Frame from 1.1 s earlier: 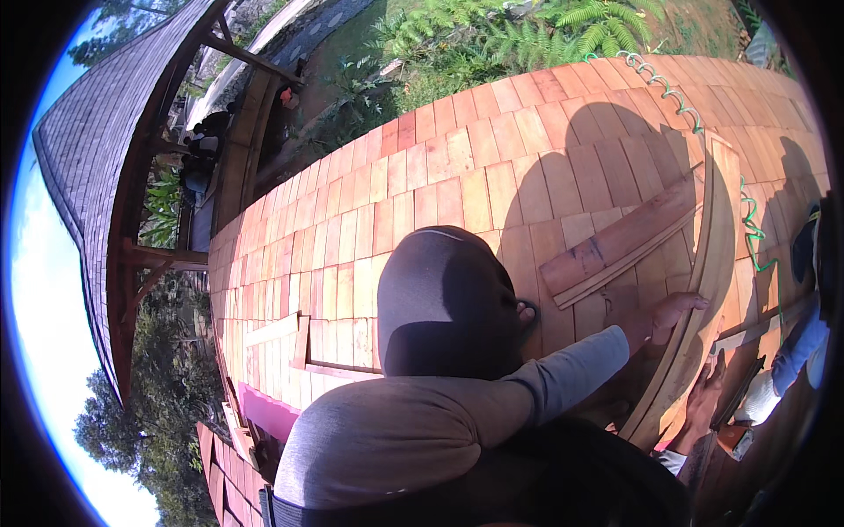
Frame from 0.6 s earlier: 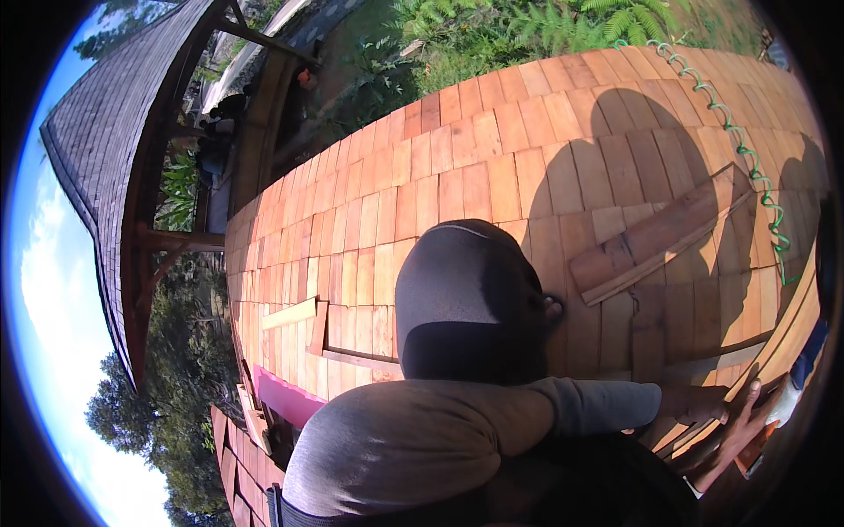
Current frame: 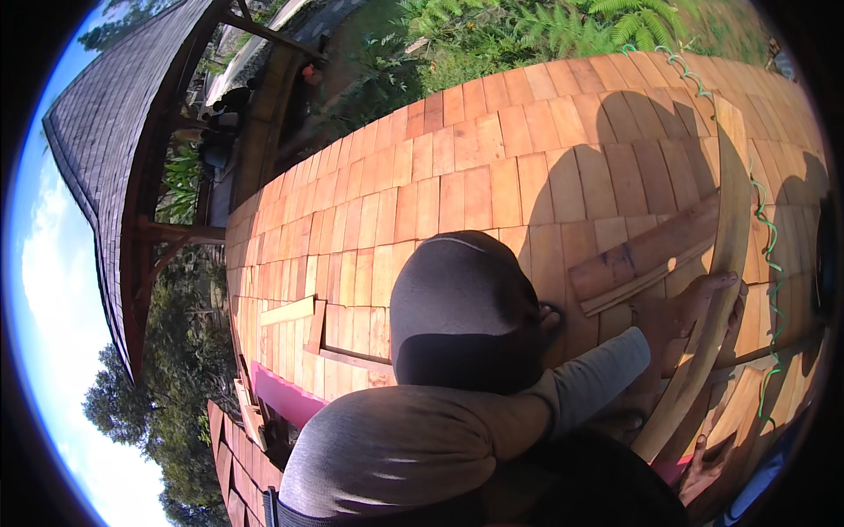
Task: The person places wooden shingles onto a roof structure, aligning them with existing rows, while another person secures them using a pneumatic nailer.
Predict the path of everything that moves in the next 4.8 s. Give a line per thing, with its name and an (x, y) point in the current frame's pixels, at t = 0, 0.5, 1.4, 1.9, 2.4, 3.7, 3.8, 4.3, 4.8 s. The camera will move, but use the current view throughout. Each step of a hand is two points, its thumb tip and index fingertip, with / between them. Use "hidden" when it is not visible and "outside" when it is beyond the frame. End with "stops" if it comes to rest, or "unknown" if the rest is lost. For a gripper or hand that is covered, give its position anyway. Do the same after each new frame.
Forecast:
long tan wooden shingle with a dark patch: (723, 277) (751, 269) (723, 283) (722, 292) (717, 292) (710, 300) (715, 299) (718, 316) (745, 332)
plain tan wooden shingle: (725, 428) (680, 448) (670, 482) (675, 477) stops
left hand: (732, 278)/(742, 295) (759, 279)/(764, 287) (743, 237)/(756, 252) (748, 255)/(753, 265) (742, 249)/(751, 263) (738, 249)/(747, 267) (743, 256)/(750, 272) (746, 274)/(753, 293) (755, 330)/(755, 338)
right hand: (741, 431)/(764, 423) (697, 434)/(720, 428) (663, 439)/(688, 429) (671, 418)/(692, 408) (672, 418)/(692, 407) (672, 414)/(692, 406) (671, 416)/(692, 407) (671, 415)/(691, 404) (726, 427)/(742, 408)

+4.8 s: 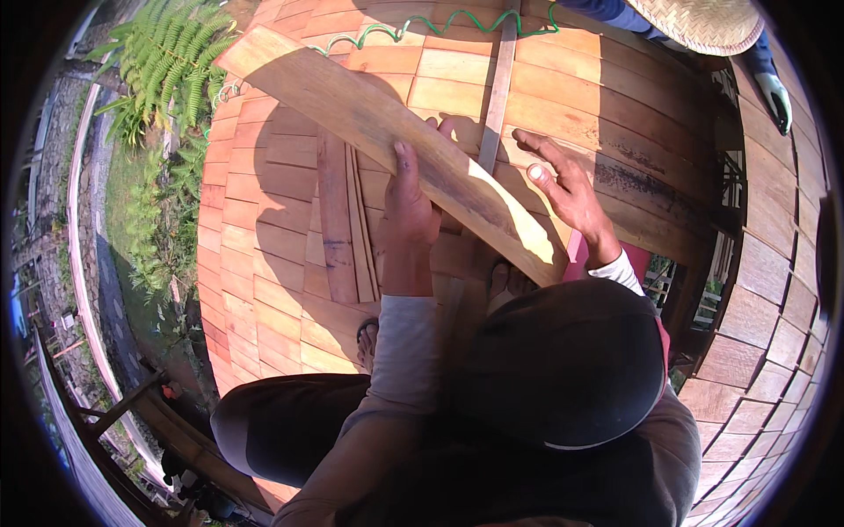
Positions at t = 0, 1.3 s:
long tan wooden shingle with a dark patch: (402, 148) (346, 184)
left hand: (391, 141)/(427, 121) (306, 185)/(345, 155)
right hand: (524, 172)/(521, 134) (474, 271)/(485, 187)

